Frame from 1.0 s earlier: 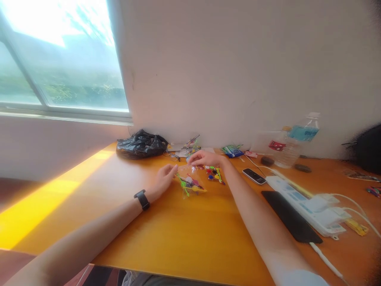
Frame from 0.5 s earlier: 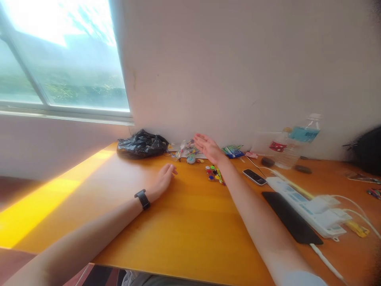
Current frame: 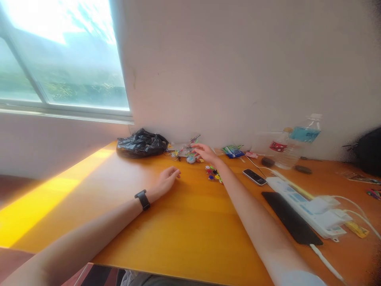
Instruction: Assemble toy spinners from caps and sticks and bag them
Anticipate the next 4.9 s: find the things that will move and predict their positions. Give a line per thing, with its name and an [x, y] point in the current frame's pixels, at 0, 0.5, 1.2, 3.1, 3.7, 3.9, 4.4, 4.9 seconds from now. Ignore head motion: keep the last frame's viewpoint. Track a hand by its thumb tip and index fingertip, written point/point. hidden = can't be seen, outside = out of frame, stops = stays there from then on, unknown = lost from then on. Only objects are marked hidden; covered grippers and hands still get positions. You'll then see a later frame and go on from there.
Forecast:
yellow cap: hidden hidden hidden [194, 201] [192, 193] [185, 195] [183, 192] [181, 190]
blue cap: [211, 178] [211, 178] [211, 178] [187, 196] [185, 194] hidden hidden hidden
red cap: hidden hidden hidden [187, 190] [183, 192] [181, 193] [179, 190] hidden
white stick: hidden hidden hidden [199, 201] [210, 192] stops
bunch of colored sticks: [218, 176] [218, 176] [218, 176] [202, 190] [211, 184] [214, 182] [213, 179] [210, 179]
left hand: [180, 170]/[180, 176] [181, 171]/[179, 178] [183, 172]/[183, 178] [187, 181]/[190, 174] [193, 196]/[196, 194] [193, 199]/[189, 195] [190, 190]/[192, 187] [188, 189]/[191, 188]
right hand: [194, 150]/[190, 147] [178, 146]/[175, 147] [171, 163]/[172, 154] [194, 190]/[196, 171] [210, 186]/[202, 182] [213, 184]/[208, 176] [218, 182]/[214, 179] [214, 180]/[211, 182]

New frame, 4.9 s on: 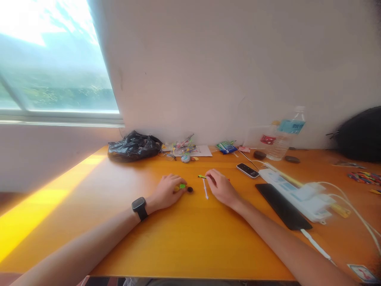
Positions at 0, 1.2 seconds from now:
green cap: [182, 187] [189, 193]
left hand: [184, 188]/[186, 187] [193, 199]/[189, 190]

